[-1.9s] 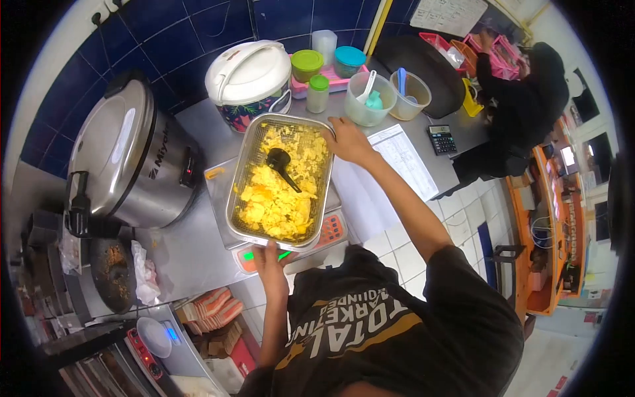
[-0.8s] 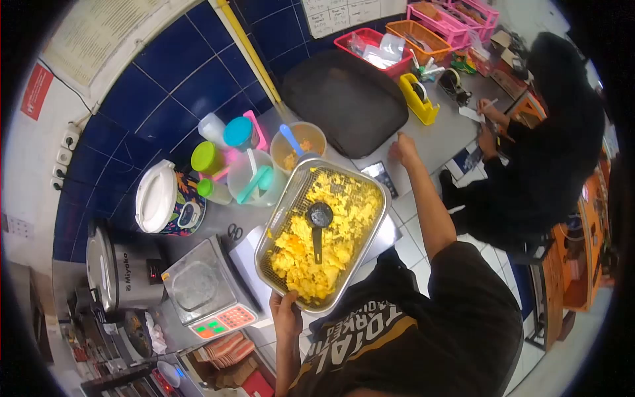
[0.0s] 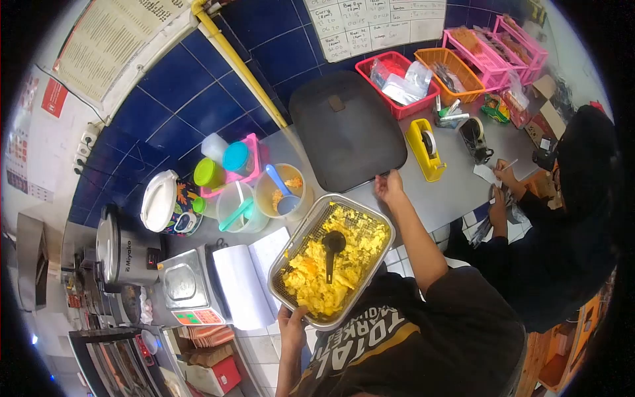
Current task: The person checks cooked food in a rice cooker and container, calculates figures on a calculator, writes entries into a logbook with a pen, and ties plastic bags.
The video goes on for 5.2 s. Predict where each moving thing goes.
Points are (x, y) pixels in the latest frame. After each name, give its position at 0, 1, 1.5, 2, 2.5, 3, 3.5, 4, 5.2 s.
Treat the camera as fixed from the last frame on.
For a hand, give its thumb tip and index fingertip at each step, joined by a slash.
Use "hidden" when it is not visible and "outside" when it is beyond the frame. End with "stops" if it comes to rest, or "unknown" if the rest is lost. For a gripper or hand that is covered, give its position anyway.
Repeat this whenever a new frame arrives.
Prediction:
metal tray of scrambled eggs: (331, 260) (349, 149) (346, 134) stops
black mesh food cover: (347, 129) (341, 102) (347, 129) (347, 146) stops
left hand: (303, 308)/(300, 296) (354, 177)/(349, 176) (340, 215)/(344, 212) (328, 263)/(329, 250) (339, 270)/(341, 254) (334, 275)/(333, 259) (338, 274)/(337, 258) (340, 270)/(341, 254) (336, 263)/(336, 249)
right hand: (393, 167)/(381, 172) (388, 126)/(380, 136) (391, 161)/(384, 168) (394, 223)/(389, 221) (387, 254)/(384, 245) (377, 257)/(375, 248) (371, 253)/(364, 237) (362, 257)/(351, 240) (355, 271)/(344, 258)

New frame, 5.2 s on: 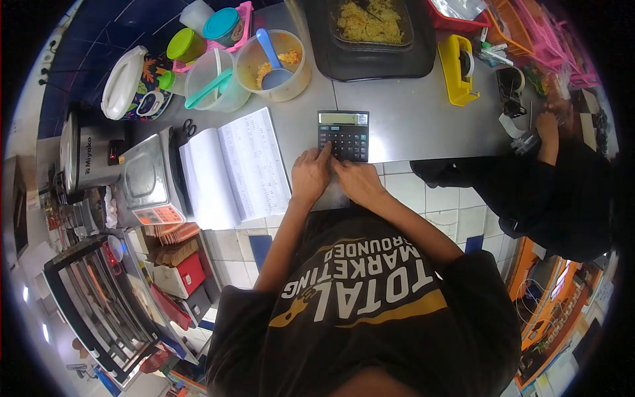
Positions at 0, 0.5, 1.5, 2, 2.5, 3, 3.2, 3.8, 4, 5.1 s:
open white logbook: (234, 170) (234, 170) (231, 169) (225, 173) (227, 174) (222, 174) (222, 173) (218, 172) (221, 171) (221, 177)
left hand: (324, 161)/(328, 144) (309, 174)/(310, 152) (222, 224)/(218, 215) (194, 212)/(193, 205) (201, 209)/(194, 198) (245, 203)/(230, 180) (254, 201)/(237, 177) (249, 198)/(238, 178) (252, 199)/(242, 177) (258, 199)/(245, 177)
right hand: (344, 176)/(335, 156) (361, 182)/(354, 161) (257, 220)/(237, 185) (233, 228)/(221, 190) (251, 217)/(256, 195) (280, 191)/(286, 179) (280, 196)/(286, 182) (272, 197)/(273, 183) (276, 196)/(279, 185) (271, 195)/(273, 183)

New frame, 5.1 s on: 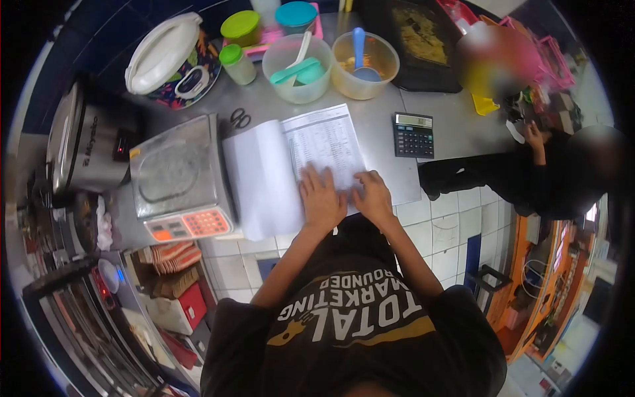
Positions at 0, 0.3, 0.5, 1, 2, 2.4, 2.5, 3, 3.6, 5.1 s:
light green pen: hidden hidden hidden (279, 129) (292, 154) (317, 150) (319, 147) (349, 147) (356, 154) (361, 153)
left hand: (342, 194)/(327, 170) (329, 184)/(313, 160) (316, 170)/(305, 149) (299, 150)/(289, 130) (317, 185)/(295, 170) (328, 188)/(312, 165) (328, 186)/(315, 162) (349, 195)/(343, 174) (340, 199)/(338, 176) (338, 185)/(333, 161)
right hand: (355, 189)/(358, 176) (355, 188)/(357, 177) (356, 188)/(358, 177) (354, 186)/(357, 176) (346, 184)/(349, 174) (344, 177)/(348, 167) (341, 164)/(345, 154) (338, 150)/(340, 149) (337, 151)/(343, 147) (341, 147)/(349, 147)

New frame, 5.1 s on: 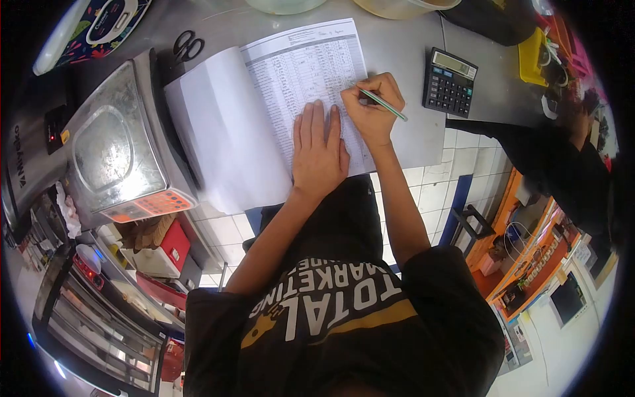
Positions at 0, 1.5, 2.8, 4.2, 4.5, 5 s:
light green pen: (381, 103) (383, 103) (389, 125) (391, 119) stops
left hand: (340, 143)/(335, 109) (340, 143)/(334, 108) (341, 145)/(333, 112) (345, 165)/(341, 132) unknown
right hand: (350, 88)/(363, 91) (354, 88)/(365, 90) (363, 106)/(370, 104) (372, 101)/(377, 99) stops

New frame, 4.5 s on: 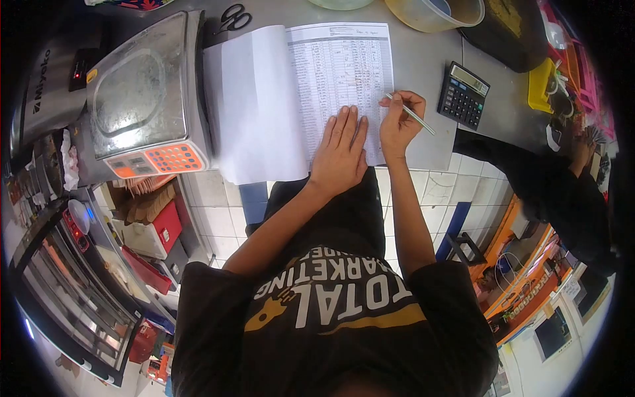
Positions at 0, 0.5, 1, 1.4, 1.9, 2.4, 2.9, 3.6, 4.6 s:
light green pen: (411, 114) (411, 114) (411, 114) (411, 113) (414, 113) (415, 139) (395, 176) (396, 180) (412, 160)
right hand: (395, 95)/(400, 94) (396, 95)/(400, 95) (396, 94)/(399, 94) (396, 94)/(399, 94) (403, 97)/(402, 97) (405, 119)/(404, 115) (392, 156)/(399, 142) (391, 160)/(398, 147) (410, 136)/(418, 136)

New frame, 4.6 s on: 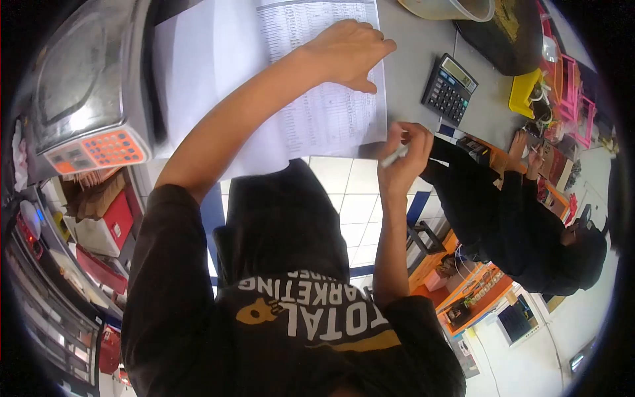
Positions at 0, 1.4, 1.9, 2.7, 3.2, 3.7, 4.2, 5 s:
light green pen: (394, 155) (410, 132) stops
right hand: (395, 127)/(403, 128) (380, 113)/(391, 114) stops

